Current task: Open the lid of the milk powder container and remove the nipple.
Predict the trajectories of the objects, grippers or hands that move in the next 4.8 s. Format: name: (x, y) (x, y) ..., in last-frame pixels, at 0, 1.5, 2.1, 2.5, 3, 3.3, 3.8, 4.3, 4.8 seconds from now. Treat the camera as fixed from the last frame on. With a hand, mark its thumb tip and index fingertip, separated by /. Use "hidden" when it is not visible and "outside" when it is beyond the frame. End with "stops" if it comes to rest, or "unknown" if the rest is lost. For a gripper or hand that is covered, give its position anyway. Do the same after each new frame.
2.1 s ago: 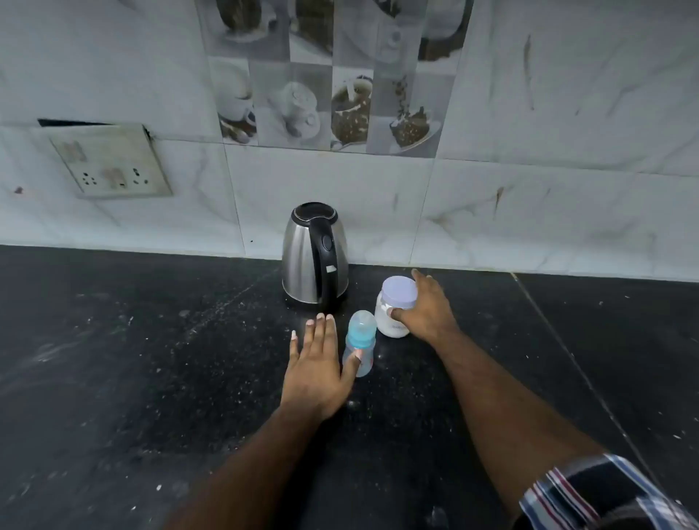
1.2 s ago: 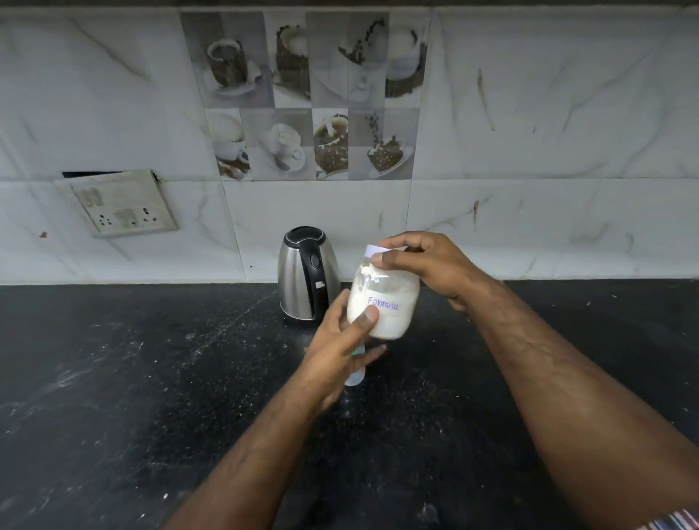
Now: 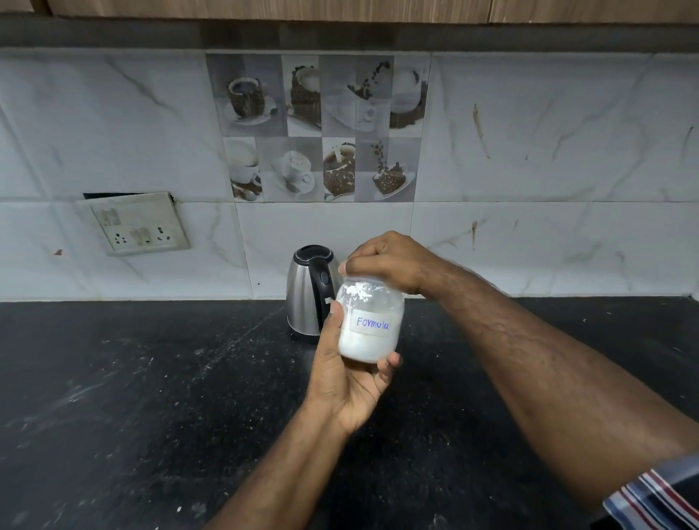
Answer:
glass jar of milk powder: (369, 319) (356, 313) (354, 317) (357, 320) (371, 354) (388, 373) (420, 378) (420, 340) (404, 325)
lavender jar lid: (368, 274) (366, 273) (365, 276) (372, 264) (423, 377) (426, 414) stops
left hand: (346, 300)/(387, 314) (334, 299)/(373, 301) (334, 302)/(371, 306) (341, 305)/(376, 308) (344, 336)/(382, 340) (354, 359)/(387, 361) (381, 372)/(402, 373) (355, 403)/(359, 403) (369, 372)/(337, 351)
right hand: (338, 267)/(343, 275) (344, 269)/(338, 247) (350, 270)/(335, 246) (358, 251)/(349, 248) (433, 352)/(436, 369) (432, 387)/(441, 408) (396, 367)/(406, 330) (406, 343)/(424, 318) (396, 339)/(413, 311)

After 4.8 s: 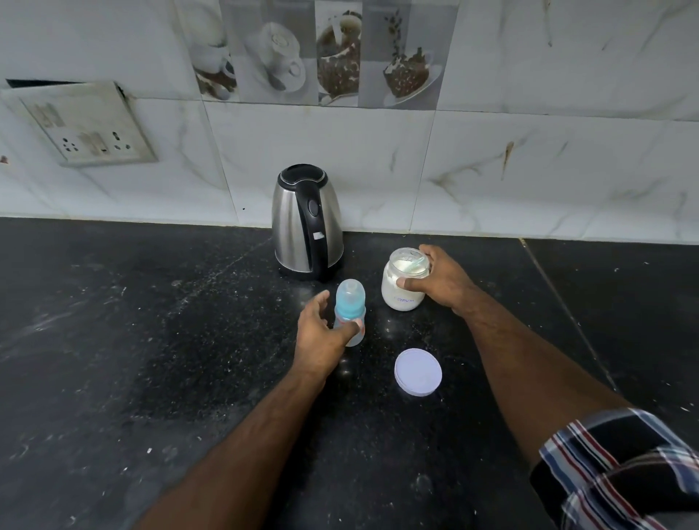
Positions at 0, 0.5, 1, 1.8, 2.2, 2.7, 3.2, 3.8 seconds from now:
glass jar of milk powder: (405, 281) (382, 333) stops
clear baby bottle: (351, 325) (353, 320) (338, 352) (300, 361) (309, 361) (323, 351) (327, 350) (327, 335)
clear bottle cap: (351, 292) (369, 276) (361, 273) (365, 339) (356, 354) (352, 366) stops
bottle nipple with blue ring: (351, 306) (358, 296) (352, 299) (302, 307) (312, 313) (336, 293) (340, 290) (338, 277)
left hand: (360, 322)/(327, 294) (380, 306)/(369, 293) (364, 308)/(365, 313) (320, 318)/(311, 296) (333, 339)/(315, 315) (353, 331)/(350, 306) (354, 326)/(352, 298) (354, 314)/(346, 286)
right hand: (396, 284)/(419, 252) (342, 270)/(362, 268) (331, 285)/(333, 279) (351, 355)/(365, 321) (350, 375)/(352, 332) (314, 308)/(326, 280) (339, 313)/(334, 254) (333, 301)/(341, 249)

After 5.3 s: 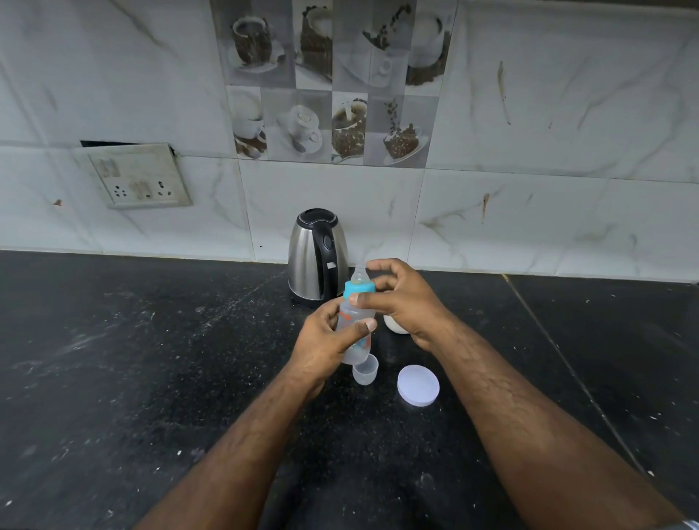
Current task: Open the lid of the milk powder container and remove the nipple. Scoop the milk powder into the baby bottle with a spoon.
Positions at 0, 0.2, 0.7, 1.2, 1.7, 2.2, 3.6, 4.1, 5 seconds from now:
clear baby bottle: (354, 331) (346, 329) (332, 362) (331, 369) (331, 364) (330, 340) (329, 326) stops
bottle nipple with blue ring: (359, 286) (383, 263) (382, 339) (367, 358) stops
left hand: (373, 320)/(364, 298) (362, 318)/(351, 297) (347, 365)/(333, 340) (346, 375)/(329, 349) (346, 370)/(328, 344) (343, 344)/(327, 322) (342, 331)/(324, 308) (344, 330)/(327, 308) (339, 330)/(320, 308)
right hand: (350, 300)/(366, 267) (380, 272)/(390, 260) (375, 356)/(376, 324) (363, 378)/(358, 341) (375, 385)/(363, 334) (420, 295)/(416, 294) (403, 288)/(398, 286) (426, 294)/(428, 287) (407, 288)/(409, 285)

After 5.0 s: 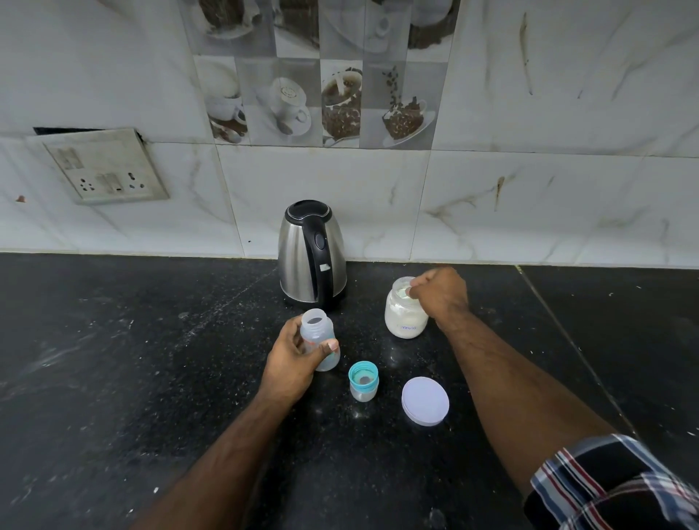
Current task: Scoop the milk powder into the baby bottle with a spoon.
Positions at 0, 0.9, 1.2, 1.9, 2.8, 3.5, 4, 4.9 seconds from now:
clear baby bottle: (320, 340) (324, 343) (324, 342) (324, 343) (334, 344) stops
small pale green scoop: (408, 292) (421, 295) (424, 296) (424, 292) (359, 311) (346, 320) (347, 313) (352, 305)
left hand: (335, 344)/(313, 317) (339, 347)/(316, 319) (338, 348)/(316, 318) (340, 349)/(320, 319) (351, 350)/(334, 312) (353, 347)/(337, 314) stops
right hand: (411, 290)/(414, 287) (441, 309)/(439, 301) (444, 309)/(442, 304) (440, 307)/(440, 299) (389, 312)/(386, 303) (380, 321)/(366, 314) (381, 316)/(371, 311) (381, 300)/(373, 296)

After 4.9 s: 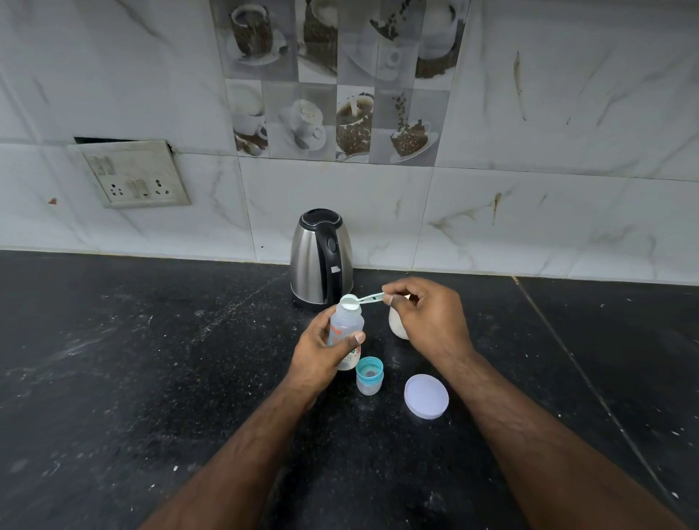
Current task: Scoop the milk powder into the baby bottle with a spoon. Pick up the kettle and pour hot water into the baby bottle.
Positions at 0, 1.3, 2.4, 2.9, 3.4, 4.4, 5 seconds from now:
clear baby bottle: (346, 335) (333, 344) (288, 365) (271, 358) (284, 361) (307, 461) (301, 448)
small pale green scoop: (363, 301) (417, 292) hidden hidden hidden hidden hidden
steel electric kettle: (321, 259) (321, 259) (316, 258) (310, 261) (302, 261) (419, 430) (415, 444)
left hand: (363, 337)/(347, 307) (345, 351)/(334, 324) (300, 372)/(288, 345) (283, 365)/(274, 336) (298, 369)/(289, 337) (324, 473)/(307, 422) (317, 460)/(304, 412)
right hand: (389, 297)/(381, 292) (428, 293)/(419, 292) (325, 242)/(329, 266) (330, 232)/(328, 260) (342, 213)/(335, 250) (508, 315)/(482, 367) (422, 320)/(457, 380)

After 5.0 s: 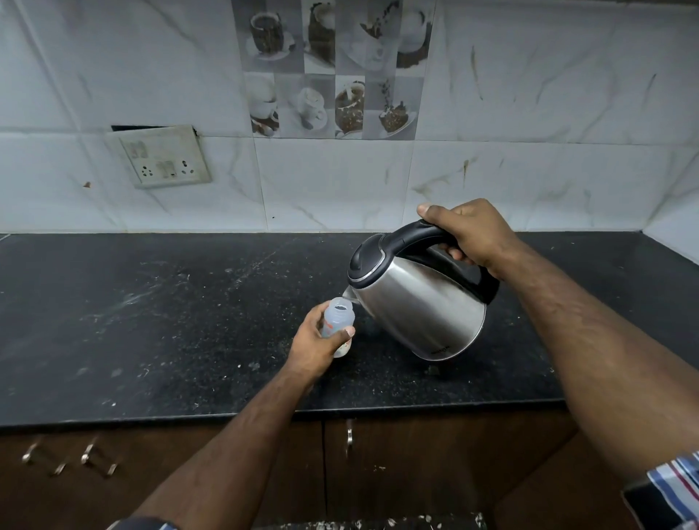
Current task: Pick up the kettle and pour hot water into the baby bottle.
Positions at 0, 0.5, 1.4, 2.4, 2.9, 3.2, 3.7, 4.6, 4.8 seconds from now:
right hand: (420, 202)/(441, 244) (399, 206)/(438, 240) (396, 206)/(437, 235) (396, 206)/(438, 234) (398, 204)/(439, 234) (396, 204)/(437, 234) (398, 203)/(436, 233) (416, 196)/(450, 231) (412, 197)/(450, 232)

